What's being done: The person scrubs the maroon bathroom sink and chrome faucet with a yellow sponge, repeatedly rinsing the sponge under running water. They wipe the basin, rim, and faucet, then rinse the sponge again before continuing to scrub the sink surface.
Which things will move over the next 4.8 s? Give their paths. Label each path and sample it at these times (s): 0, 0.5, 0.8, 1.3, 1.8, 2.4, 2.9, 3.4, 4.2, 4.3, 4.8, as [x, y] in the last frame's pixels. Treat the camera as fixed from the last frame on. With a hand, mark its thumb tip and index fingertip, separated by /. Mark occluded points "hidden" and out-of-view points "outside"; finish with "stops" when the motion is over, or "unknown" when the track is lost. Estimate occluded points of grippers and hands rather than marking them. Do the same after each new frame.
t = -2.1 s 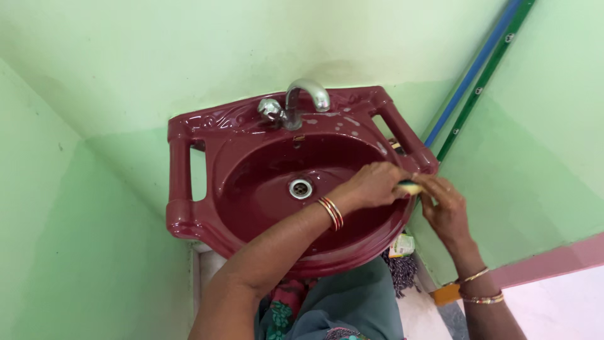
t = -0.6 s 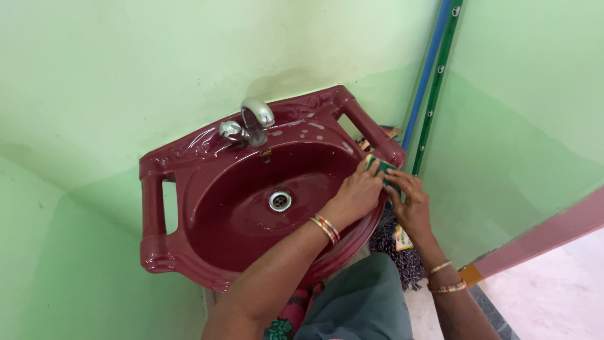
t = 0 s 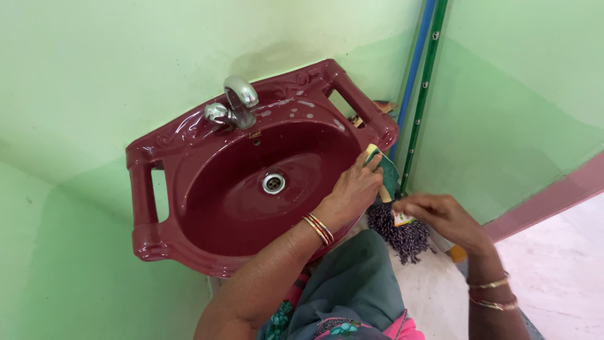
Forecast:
yellow and green sponge: [383, 172] [386, 174] [379, 168] [375, 145] [377, 126] [374, 138] [365, 115] [379, 113] [373, 110] [371, 105] [365, 112]
left hand: [372, 183]/[375, 173] [373, 183]/[377, 171] [369, 188]/[376, 170] [363, 158]/[372, 144] [370, 146]/[377, 128] [365, 159]/[371, 136] [365, 126]/[365, 115] [385, 132]/[380, 125] [384, 124]/[376, 127] [379, 115]/[389, 102] [365, 128]/[366, 114]
right hand: [411, 209]/[400, 208] [413, 211]/[413, 207] [380, 186]/[384, 171] [376, 162]/[381, 149] [385, 144]/[385, 128] [378, 156]/[381, 141] [378, 124]/[376, 113] [387, 141]/[378, 137] [397, 128]/[384, 125] [387, 118]/[375, 120] [374, 125]/[374, 109]

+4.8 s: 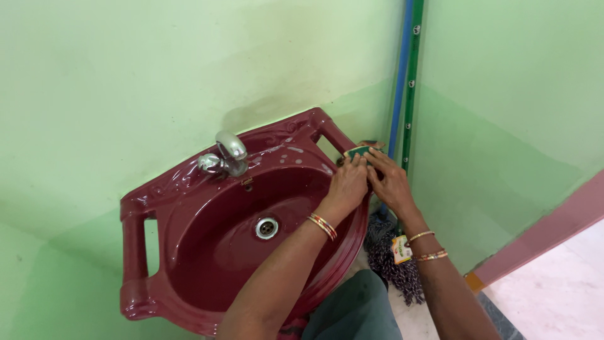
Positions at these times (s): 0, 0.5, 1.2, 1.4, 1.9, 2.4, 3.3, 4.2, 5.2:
yellow and green sponge: [360, 156] [374, 171] [357, 151] [361, 151] [351, 136] [356, 143] [367, 155] [369, 160] [336, 125]
left hand: [361, 171]/[361, 157] [371, 194]/[367, 177] [366, 176]/[360, 156] [370, 177]/[363, 162] [360, 153]/[357, 139] [381, 150]/[374, 151] [383, 179]/[379, 172] [391, 196]/[391, 197] [389, 192]/[390, 193]
right hand: [369, 168]/[367, 153] [377, 191]/[373, 175] [366, 158]/[363, 150] [368, 159]/[364, 152] [363, 142]/[361, 137] [383, 150]/[378, 156] [375, 156]/[378, 151] [378, 176]/[364, 163] [343, 144]/[333, 142]

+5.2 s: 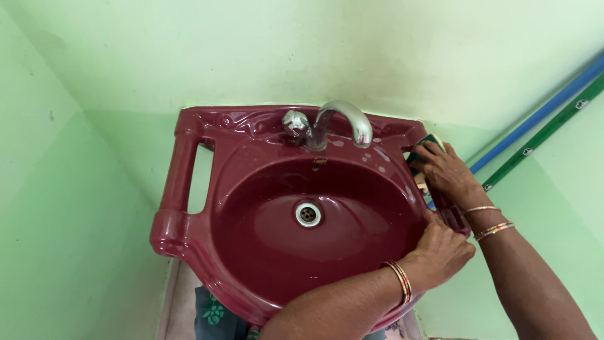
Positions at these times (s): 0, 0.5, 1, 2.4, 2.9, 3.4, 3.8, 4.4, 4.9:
yellow and green sponge: [426, 151] [428, 158] [449, 201] [427, 170] [460, 191] [444, 221] [424, 235] [422, 221] [405, 194]
left hand: [457, 251]/[454, 250] [457, 251]/[454, 248] [452, 249]/[451, 246] [451, 251]/[448, 250] [448, 222]/[439, 222] [437, 196]/[426, 195] [413, 203]/[405, 201] [406, 212]/[402, 211] [398, 195]/[398, 186]
right hand: [422, 173]/[411, 165] [458, 173]/[425, 156] [469, 225]/[444, 200] [449, 166]/[429, 171] [458, 196]/[453, 197] [455, 239]/[455, 211] [418, 251]/[422, 229] [416, 243]/[424, 217] [409, 208]/[406, 190]

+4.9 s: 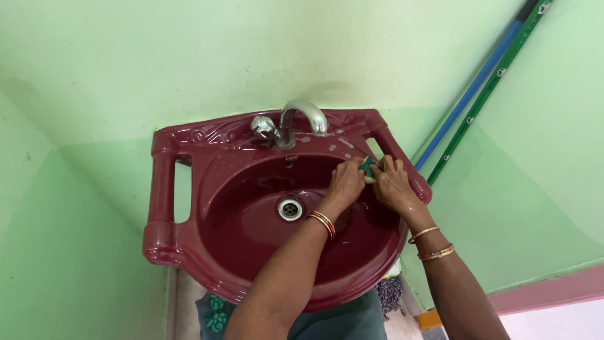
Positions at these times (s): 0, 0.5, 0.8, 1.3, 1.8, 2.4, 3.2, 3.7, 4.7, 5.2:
yellow and green sponge: [370, 170] [368, 165] [369, 161] [372, 156] [380, 163] [371, 157] [356, 150] [345, 142] [343, 139] [336, 139]
left hand: [363, 172]/[363, 164] [359, 178]/[366, 164] [357, 185]/[363, 164] [364, 174]/[365, 156] [376, 182]/[376, 168] [370, 186]/[370, 171] [348, 178]/[350, 156] [339, 172]/[338, 145] [337, 170]/[338, 144] [333, 164]/[328, 144]
right hand: [376, 182]/[371, 167] [376, 178]/[370, 165] [369, 184]/[367, 173] [374, 170]/[369, 157] [385, 179]/[378, 170] [377, 177]/[371, 163] [357, 174]/[356, 157] [342, 171]/[339, 143] [344, 167]/[342, 147] [333, 161]/[329, 140]

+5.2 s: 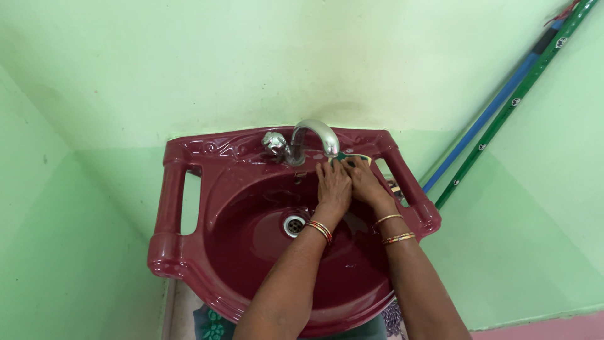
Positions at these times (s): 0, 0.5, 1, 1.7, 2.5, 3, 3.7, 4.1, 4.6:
yellow and green sponge: [348, 161] [347, 160] [339, 161] [338, 156] [326, 152] [313, 149] [305, 147] [310, 147] [313, 149]
left hand: [344, 186]/[340, 164] [347, 189]/[345, 166] [346, 189]/[340, 171] [340, 181]/[334, 164] [329, 175]/[320, 157] [321, 171]/[313, 152] [318, 172]/[308, 159] [314, 167]/[303, 145] [314, 166]/[312, 151]
right hand: [344, 182]/[341, 160] [353, 174]/[350, 163] [343, 173]/[341, 164] [337, 172]/[335, 159] [328, 168]/[323, 155] [322, 161]/[317, 152] [314, 156]/[307, 150] [312, 159]/[304, 144] [324, 160]/[323, 151]

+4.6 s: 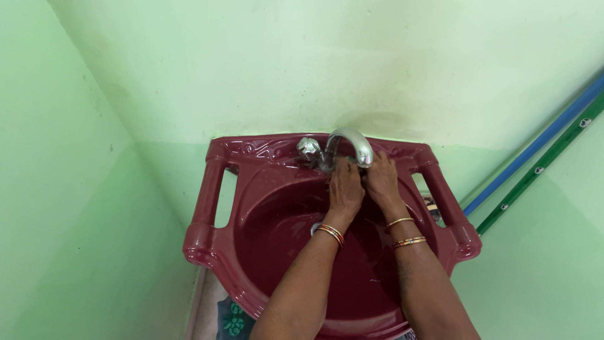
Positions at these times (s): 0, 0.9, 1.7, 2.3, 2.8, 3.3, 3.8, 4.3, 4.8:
yellow and green sponge: [353, 161] [358, 155] [369, 141] [372, 143] [373, 145] [376, 154] [369, 161] [375, 160] [378, 171]
left hand: [354, 178]/[353, 163] [351, 166]/[347, 152] [355, 175]/[360, 152] [361, 167]/[357, 152] [360, 167]/[358, 155] [367, 186]/[361, 165] [367, 181]/[363, 155] [374, 191]/[370, 162] [376, 193]/[377, 166]
right hand: [364, 173]/[363, 164] [356, 164]/[357, 159] [360, 159]/[357, 147] [356, 160]/[352, 146] [357, 160]/[356, 150] [360, 163]/[359, 162] [373, 170]/[368, 158] [383, 164]/[378, 161] [387, 168]/[382, 163]

